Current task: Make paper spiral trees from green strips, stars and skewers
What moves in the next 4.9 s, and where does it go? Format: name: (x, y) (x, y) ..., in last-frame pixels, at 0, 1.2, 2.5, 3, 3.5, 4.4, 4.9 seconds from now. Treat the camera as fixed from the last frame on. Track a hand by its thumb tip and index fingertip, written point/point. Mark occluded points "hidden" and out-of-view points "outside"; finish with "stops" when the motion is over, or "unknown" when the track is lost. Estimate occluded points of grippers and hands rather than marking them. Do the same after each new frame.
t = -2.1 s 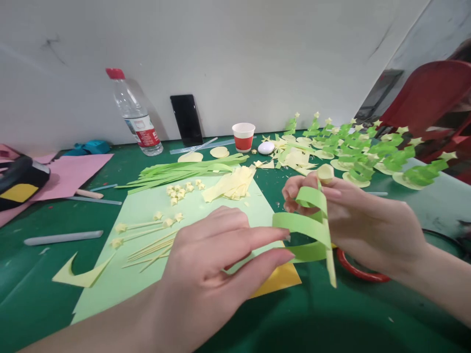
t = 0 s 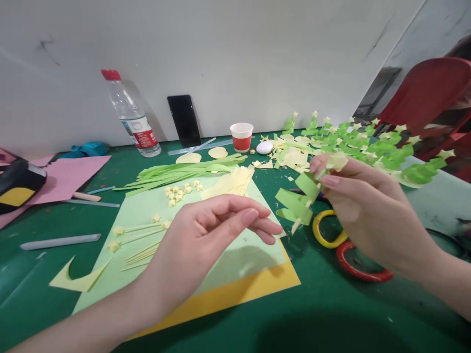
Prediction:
green paper spiral tree with star-topped skewer: (305, 194) (316, 168) (353, 123) (374, 107) (355, 117) (364, 121) (320, 177)
pale yellow paper circle base: hidden hidden hidden hidden hidden (256, 222) (251, 268)
left hand: (258, 211)/(275, 227) (256, 213)/(250, 188) (271, 176)/(279, 198) (294, 148)/(291, 146) (222, 145)/(222, 143) (242, 208)/(253, 212) unknown
right hand: (318, 178)/(315, 181) (331, 147)/(332, 152) (384, 89)/(368, 111) (402, 80)/(391, 97) (378, 96)/(363, 108) (390, 99)/(382, 103) (332, 148)/(334, 163)

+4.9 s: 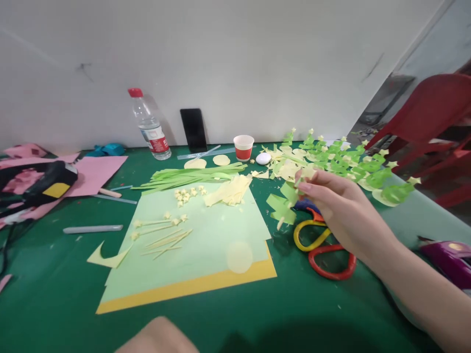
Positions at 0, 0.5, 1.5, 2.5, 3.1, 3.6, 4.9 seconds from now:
green paper spiral tree with star-topped skewer: (287, 201) (273, 227) (247, 236) (246, 239) (243, 249) (240, 247) (234, 251)
blue hot glue gun: (309, 207) (309, 207) (309, 207) (309, 207) (322, 210) (327, 207) (293, 249)
right hand: (295, 183)/(298, 192) (280, 219)/(295, 227) (254, 235)/(250, 245) (254, 229)/(251, 229) (322, 221)/(326, 218) (324, 233)/(329, 220) (285, 277)/(307, 274)

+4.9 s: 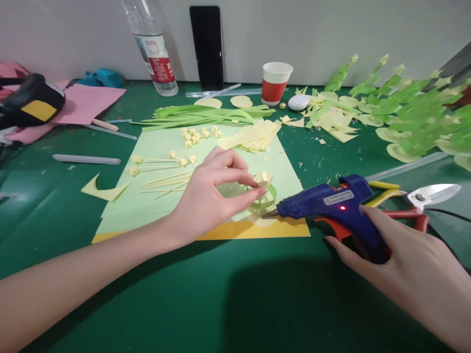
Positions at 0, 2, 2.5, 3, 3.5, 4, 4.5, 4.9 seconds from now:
green paper spiral tree with star-topped skewer: (261, 193) (264, 194) (270, 192) (272, 197) stops
blue hot glue gun: (339, 205) hidden (405, 161) (423, 135) (390, 157) (389, 159) stops
left hand: (263, 190)/(255, 199) (263, 188)/(253, 200) (261, 190)/(251, 203) (267, 197)/(261, 207) (268, 196)/(260, 207) (270, 195)/(265, 205) (271, 196)/(265, 202) (274, 200)/(264, 207)

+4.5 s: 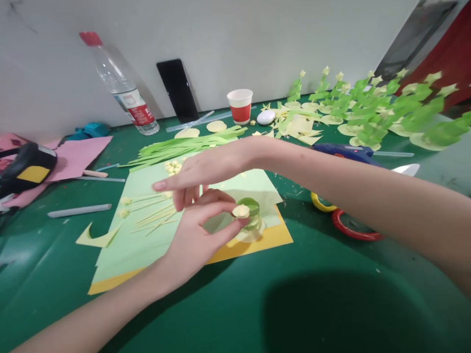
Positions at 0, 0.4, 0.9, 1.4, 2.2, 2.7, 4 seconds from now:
green paper spiral tree with star-topped skewer: (247, 214) (245, 214) (242, 216) (241, 218) (236, 211) (222, 185) (227, 186)
pale yellow paper circle base: (251, 231) (251, 231) (251, 231) (251, 231) (240, 225) (232, 199) (235, 199)
left hand: (245, 215)/(241, 221) (246, 218)/(239, 226) (248, 219)/(244, 226) (251, 222)/(245, 214) (221, 252)/(220, 270) (223, 253)/(220, 275) (219, 256)/(200, 286)
right hand: (152, 191)/(191, 216) (262, 194)/(252, 201) (248, 219)/(247, 218) (251, 210)/(247, 217) (258, 208)/(246, 214) (233, 176)/(230, 179) (236, 179)/(234, 184)

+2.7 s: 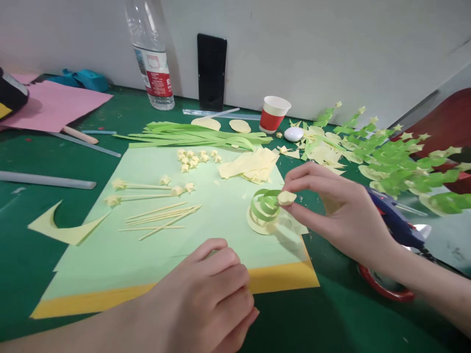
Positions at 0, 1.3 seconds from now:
left hand: (262, 300)/(242, 321) (246, 296)/(215, 335)

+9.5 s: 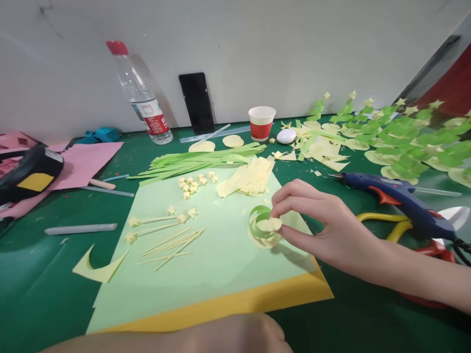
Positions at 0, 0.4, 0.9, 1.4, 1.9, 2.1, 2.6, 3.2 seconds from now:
right hand: (278, 219)/(273, 227) (279, 217)/(275, 226) (278, 216)/(273, 225) (276, 213)/(273, 219) stops

